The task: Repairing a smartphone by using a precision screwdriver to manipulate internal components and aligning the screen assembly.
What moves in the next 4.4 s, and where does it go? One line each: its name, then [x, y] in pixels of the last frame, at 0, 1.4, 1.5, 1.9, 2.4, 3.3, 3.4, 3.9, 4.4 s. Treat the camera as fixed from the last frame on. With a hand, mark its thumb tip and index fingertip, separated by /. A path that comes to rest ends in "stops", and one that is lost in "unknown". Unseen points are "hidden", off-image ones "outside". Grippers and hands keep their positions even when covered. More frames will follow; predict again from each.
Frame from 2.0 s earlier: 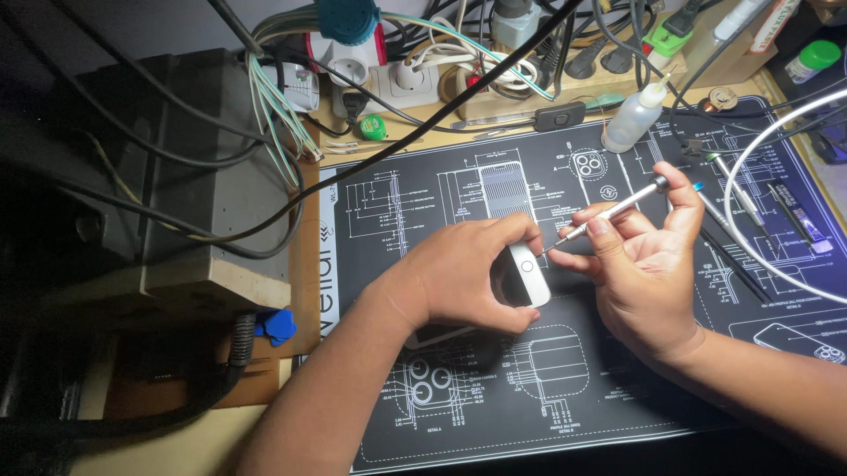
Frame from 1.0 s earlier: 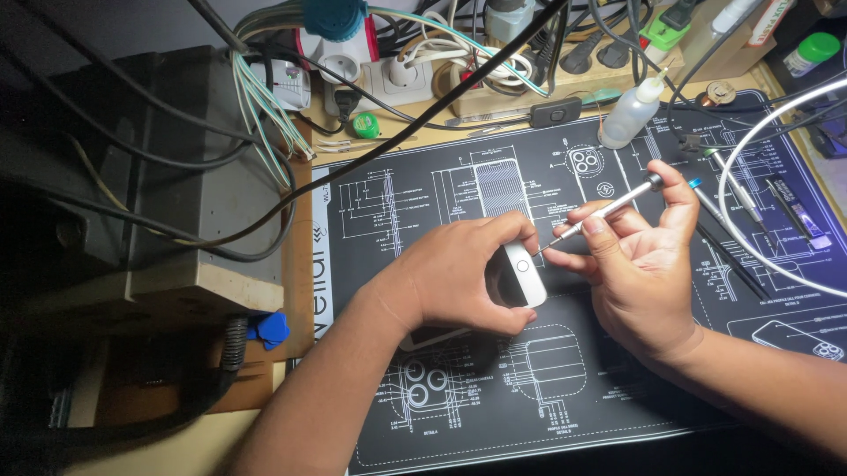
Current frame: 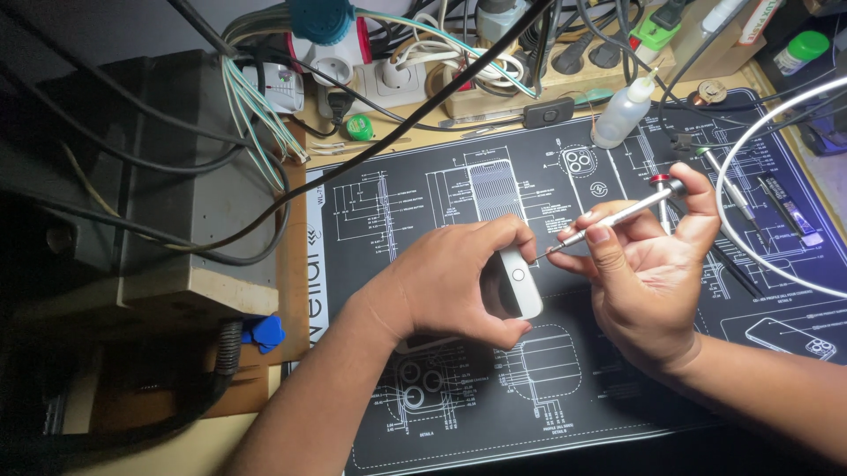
white smartphone: [502, 286] [503, 301] [504, 303] [506, 304] [506, 304] [506, 304] [506, 302] [508, 294] [508, 288]
silver precision screwdriver with black cap: [611, 221] [631, 238] [635, 240] [641, 240] [636, 241] [639, 242] [642, 243] [636, 240] [627, 232]
left hand: [518, 328]/[524, 263] [522, 350]/[533, 284] [523, 352]/[535, 286] [524, 353]/[534, 288] [527, 355]/[538, 287] [528, 354]/[536, 289] [528, 354]/[537, 289] [531, 348]/[534, 278] [531, 338]/[532, 270]
right hand: [591, 229]/[671, 175] [608, 252]/[702, 187] [610, 254]/[705, 191] [618, 257]/[715, 193] [613, 259]/[708, 197] [609, 260]/[709, 197] [608, 263]/[711, 202] [616, 258]/[705, 204] [611, 246]/[697, 191]

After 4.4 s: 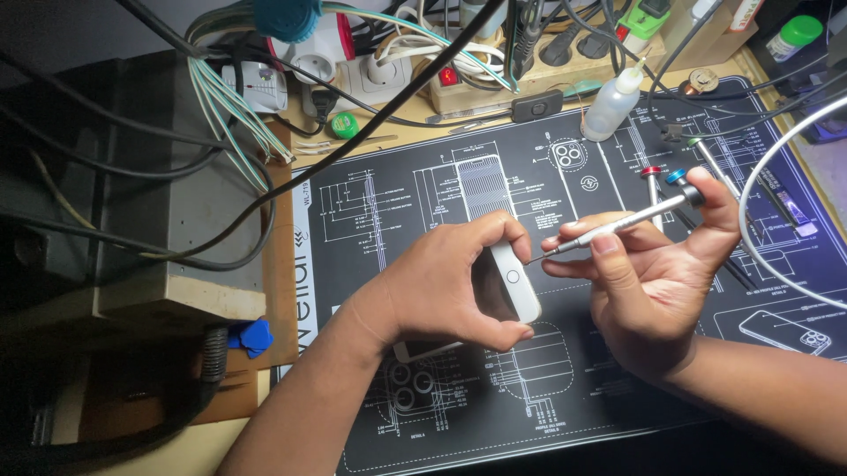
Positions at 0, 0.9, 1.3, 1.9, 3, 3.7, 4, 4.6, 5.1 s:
white smartphone: [496, 286] [497, 282] [493, 279] [497, 281] [507, 294] [512, 270] [498, 268] stops
silver precision screwdriver with black cap: [615, 226] [608, 216] [602, 214] [600, 210] [771, 178] [748, 192] stops
left hand: [520, 336]/[521, 267] [521, 331]/[519, 263] [520, 326]/[516, 257] [520, 325]/[518, 257] [526, 339]/[541, 237] [548, 317]/[544, 184] [480, 323]/[473, 227] [454, 321]/[437, 273] [429, 333]/[422, 250]
right hand: [601, 240]/[687, 182] [589, 227]/[672, 166] [588, 224]/[665, 168] [573, 220]/[653, 165] [764, 196]/[768, 170] [554, 240]/[535, 227] [552, 237]/[538, 229] [554, 302]/[539, 220] [566, 302]/[545, 218]

